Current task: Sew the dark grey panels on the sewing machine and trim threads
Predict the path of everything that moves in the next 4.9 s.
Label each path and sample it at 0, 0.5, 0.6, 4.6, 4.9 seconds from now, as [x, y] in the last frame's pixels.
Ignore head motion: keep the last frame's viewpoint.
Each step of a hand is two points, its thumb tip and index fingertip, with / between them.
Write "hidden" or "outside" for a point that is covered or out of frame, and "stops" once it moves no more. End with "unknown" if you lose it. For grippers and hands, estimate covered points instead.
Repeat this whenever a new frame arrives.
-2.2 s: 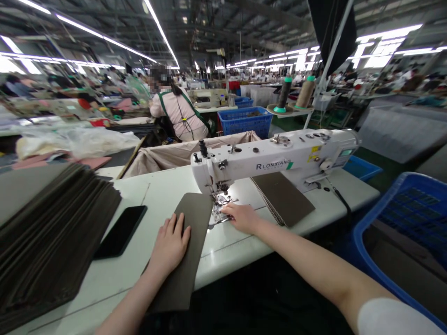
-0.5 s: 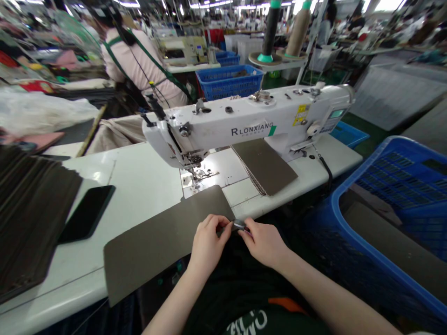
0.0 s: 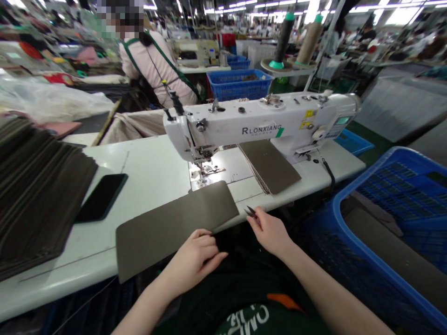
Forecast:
dark grey panel: [175, 228] [174, 229] [172, 245] hidden hidden
dark grey panel: hidden hidden hidden [181, 243] [166, 240]
purple-handled thread snips: [252, 213] [233, 220] [245, 212] hidden [206, 188]
left hand: [222, 252]/[216, 262] [123, 278]/[136, 259] [99, 282]/[107, 267] [208, 229]/[212, 206] [181, 226]/[186, 205]
right hand: [250, 219]/[254, 221] [232, 222]/[224, 217] [235, 217]/[233, 216] [183, 288]/[173, 287] [212, 189]/[200, 181]

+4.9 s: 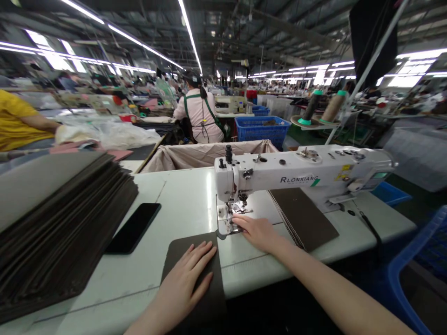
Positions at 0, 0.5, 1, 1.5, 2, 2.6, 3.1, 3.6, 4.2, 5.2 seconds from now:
dark grey panel: [193, 293] [214, 268] [217, 263] [216, 264] [215, 265] [213, 253] [212, 235] [212, 213] [209, 201] [207, 192]
left hand: [208, 276]/[217, 249] [229, 239]/[234, 221] [229, 240]/[231, 218] [229, 240]/[231, 218] [229, 239]/[231, 219] [228, 238]/[231, 221] [228, 237]/[232, 221] [227, 236]/[231, 221] [225, 231]/[229, 219] [225, 228]/[227, 212]

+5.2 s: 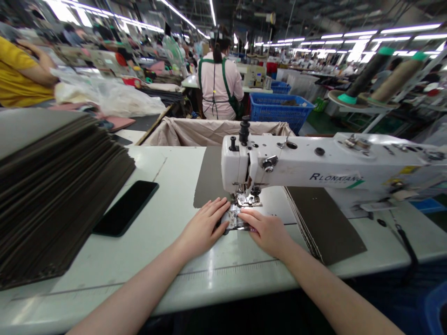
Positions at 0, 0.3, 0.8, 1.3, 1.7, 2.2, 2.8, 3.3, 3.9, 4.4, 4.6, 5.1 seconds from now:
dark grey panel: [211, 177] [210, 176] [202, 214] [167, 281] [192, 275] [198, 276] [197, 275] [181, 293] outside outside outside outside
purple-handled thread snips: [244, 228] [245, 227] [246, 225] [305, 322] [293, 305] [276, 294] [291, 288] [265, 302] [334, 309] [334, 305] [350, 312] [353, 306]
left hand: [229, 222]/[233, 204] [229, 222]/[232, 203] [218, 214]/[213, 202] [167, 290]/[187, 262] [235, 286]/[237, 263] [265, 294]/[265, 292] outside outside/[114, 320] outside outside outside outside
right hand: [252, 229]/[239, 215] [251, 228]/[239, 215] [253, 228]/[242, 218] [290, 316]/[286, 315] [288, 313]/[292, 313] [280, 308]/[284, 309] [285, 295]/[290, 294] [269, 305]/[255, 290] [312, 314]/[306, 299] [317, 316]/[309, 300] [326, 319]/[317, 304] [330, 310]/[320, 298]

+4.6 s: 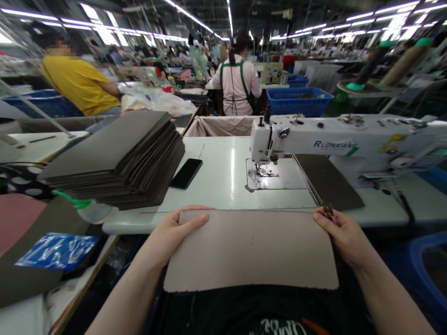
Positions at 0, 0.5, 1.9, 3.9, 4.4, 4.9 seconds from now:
dark grey panel: [251, 249] [253, 250] [246, 216] [222, 247] [246, 315] [264, 317]
purple-handled thread snips: [330, 214] [333, 213] [312, 221] hidden hidden outside
left hand: [207, 215]/[207, 211] [215, 214]/[213, 210] [206, 250]/[215, 252] [219, 241]/[218, 233] [239, 282]/[235, 265] [253, 288]/[251, 272]
right hand: [314, 217]/[311, 217] [318, 215]/[314, 216] [297, 219]/[292, 213] unknown

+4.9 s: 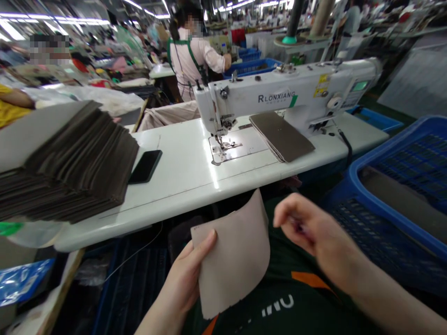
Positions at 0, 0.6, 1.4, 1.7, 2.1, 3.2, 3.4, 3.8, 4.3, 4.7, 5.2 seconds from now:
dark grey panel: [234, 253] [238, 258] [240, 256] [241, 255] [239, 254] [240, 252] [237, 231] [232, 222] [239, 223] stops
purple-handled thread snips: [299, 226] [255, 220] [256, 220] [254, 222] [257, 222] [263, 212] [259, 220] [268, 224] [268, 241] stops
left hand: [218, 234]/[220, 226] [230, 230]/[231, 227] [236, 232]/[234, 228] [236, 233]/[234, 228] [235, 229]/[233, 225] [231, 231]/[235, 227] [233, 239]/[240, 225] [233, 248]/[242, 240] [238, 252]/[247, 249] [239, 252]/[249, 249] [238, 256]/[248, 250]
right hand: [277, 224]/[269, 227] [251, 227]/[256, 227] [250, 225]/[254, 226] [251, 226]/[256, 231] [252, 227]/[258, 231] [256, 218]/[256, 212] [251, 227]/[248, 216] [258, 233]/[260, 227] [265, 247]/[273, 252] [265, 248]/[273, 251] [261, 249]/[268, 252]

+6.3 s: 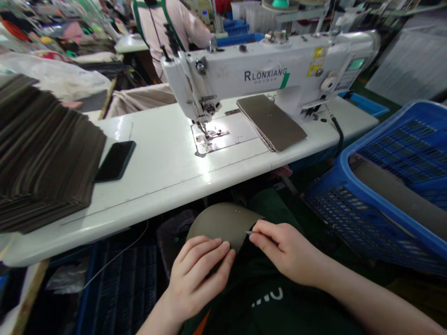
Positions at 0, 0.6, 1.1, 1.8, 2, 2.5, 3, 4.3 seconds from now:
dark grey panel: [223, 225] [225, 223] [225, 224] [230, 223] [228, 223] [231, 224] [223, 265] [239, 254]
purple-handled thread snips: [254, 234] [264, 241] [275, 230] [266, 239] [273, 232] [274, 233] [261, 223] [262, 225]
left hand: [226, 258]/[236, 258] [228, 258]/[238, 252] [229, 256]/[239, 252] [232, 256]/[241, 254] [232, 256]/[240, 256] [229, 257]/[239, 253] [222, 238]/[224, 226] [225, 251]/[238, 231]
right hand: [254, 237]/[260, 248] [249, 251]/[247, 248] [260, 240]/[261, 231] [257, 244]/[270, 250] [262, 238]/[272, 243] [258, 241]/[260, 230] [249, 229]/[248, 215] [246, 234]/[248, 241]

